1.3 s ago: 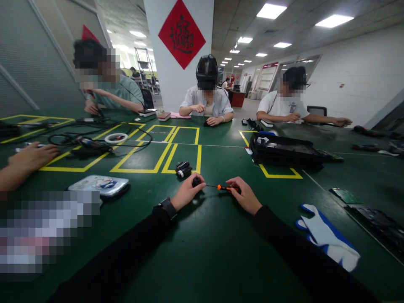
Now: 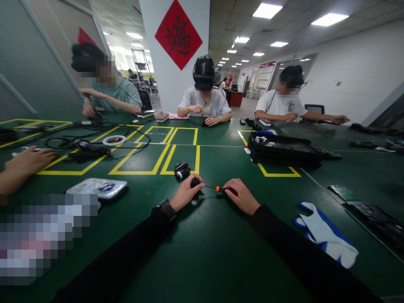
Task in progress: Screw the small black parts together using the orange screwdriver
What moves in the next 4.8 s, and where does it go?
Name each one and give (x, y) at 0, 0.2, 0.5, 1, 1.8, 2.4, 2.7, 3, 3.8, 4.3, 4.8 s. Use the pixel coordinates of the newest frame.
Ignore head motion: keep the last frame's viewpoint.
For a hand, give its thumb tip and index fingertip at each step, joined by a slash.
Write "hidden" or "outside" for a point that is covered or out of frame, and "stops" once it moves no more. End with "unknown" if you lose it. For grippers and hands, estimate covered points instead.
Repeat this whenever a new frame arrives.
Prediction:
left hand: (203, 184)/(203, 183) (204, 184)/(203, 183) (204, 184)/(202, 183) (204, 184)/(203, 183) (204, 184)/(203, 183) (204, 184)/(203, 182) (205, 185)/(203, 183) (207, 187)/(204, 184) (204, 184)/(202, 181) (203, 182)/(200, 180) (196, 174)/(200, 180)

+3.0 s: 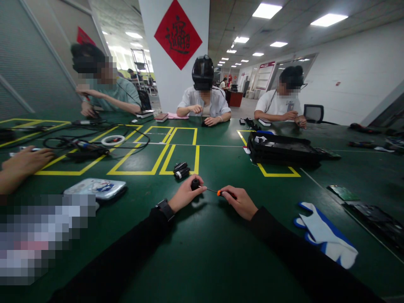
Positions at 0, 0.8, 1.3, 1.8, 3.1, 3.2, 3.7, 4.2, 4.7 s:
left hand: (206, 187)/(203, 184) (203, 184)/(201, 181) (202, 183)/(200, 181) (195, 174)/(199, 180) (199, 178)/(199, 180) (201, 180)/(199, 181) (202, 183)/(201, 183) (202, 184)/(201, 182) (205, 187)/(201, 185)

